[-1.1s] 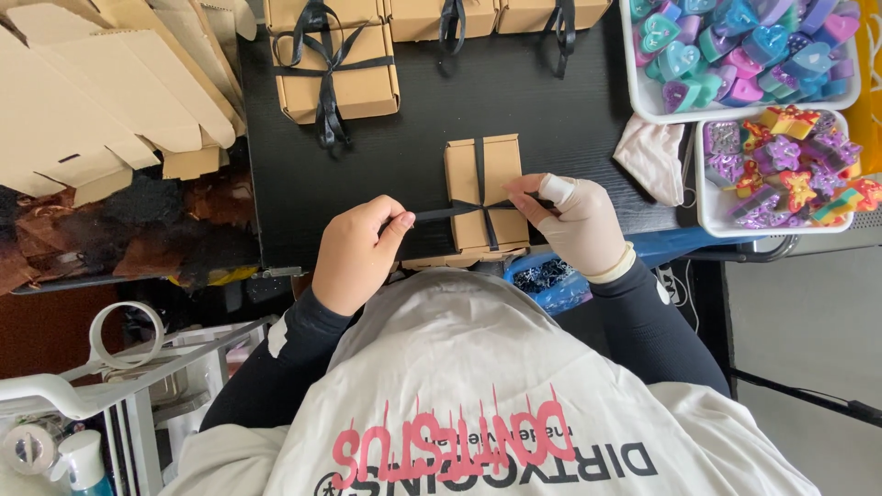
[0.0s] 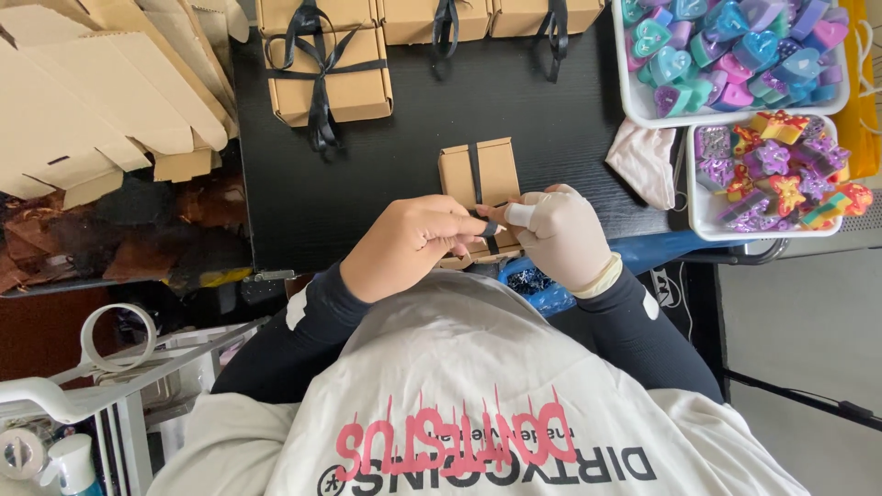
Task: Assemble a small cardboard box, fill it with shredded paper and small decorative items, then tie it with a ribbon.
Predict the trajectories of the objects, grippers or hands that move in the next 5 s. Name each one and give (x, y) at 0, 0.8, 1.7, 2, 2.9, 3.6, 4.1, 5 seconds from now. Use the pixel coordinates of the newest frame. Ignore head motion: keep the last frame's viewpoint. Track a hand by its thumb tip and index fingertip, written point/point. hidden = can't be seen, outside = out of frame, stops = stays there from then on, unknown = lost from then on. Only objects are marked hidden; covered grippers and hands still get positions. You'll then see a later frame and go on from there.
small brown cardboard box: (481, 196) (476, 197) (470, 208) (471, 204) (480, 212) (476, 211) (467, 207) (476, 199)
black satin ribbon: (487, 223) (483, 218) (482, 232) (475, 240) (477, 237) (482, 230) (478, 221) (480, 215)
left hand: (455, 235)/(481, 229) (478, 220)/(493, 205) (472, 228)/(495, 198) (482, 225)/(472, 123) (481, 235)/(491, 236) (481, 235)/(479, 198) (471, 229)/(454, 208) (427, 222)/(414, 208)
right hand: (506, 222)/(493, 218) (509, 220)/(495, 218) (550, 195)/(542, 150) (483, 217)/(494, 172) (502, 227)/(524, 211) (491, 239)/(492, 207) (510, 207)/(509, 211) (529, 192)/(533, 193)

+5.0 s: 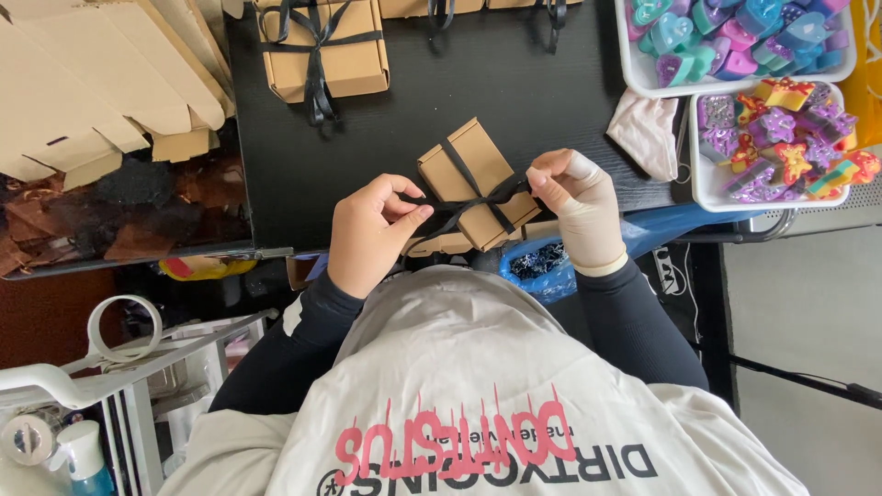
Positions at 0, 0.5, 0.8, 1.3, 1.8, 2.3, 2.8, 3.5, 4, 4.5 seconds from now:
small brown cardboard box: (478, 185) (477, 194) (474, 196) (475, 197) (474, 194) (492, 146) (435, 45) (434, 36) (448, 36) (448, 36)
black satin ribbon: (482, 201) (481, 209) (477, 212) (478, 212) (478, 211) (505, 154) (451, 46) (452, 35) (465, 32) (465, 32)
left hand: (428, 209)/(415, 195) (426, 209)/(419, 204) (421, 206)/(413, 200) (416, 207)/(410, 201) (429, 221)/(429, 215) (448, 247)/(450, 234) (376, 247)/(376, 237) (332, 91)/(219, 12) (349, 99)/(221, 27) (415, 269)/(422, 259)
right hand: (533, 177)/(537, 178) (557, 191)/(564, 202) (525, 223)/(532, 221) (593, 193)/(586, 211) (556, 199)/(549, 192) (518, 203)/(493, 139) (451, 84)/(428, 34) (445, 80)/(431, 21) (472, 131)/(475, 51) (522, 252)/(520, 252)

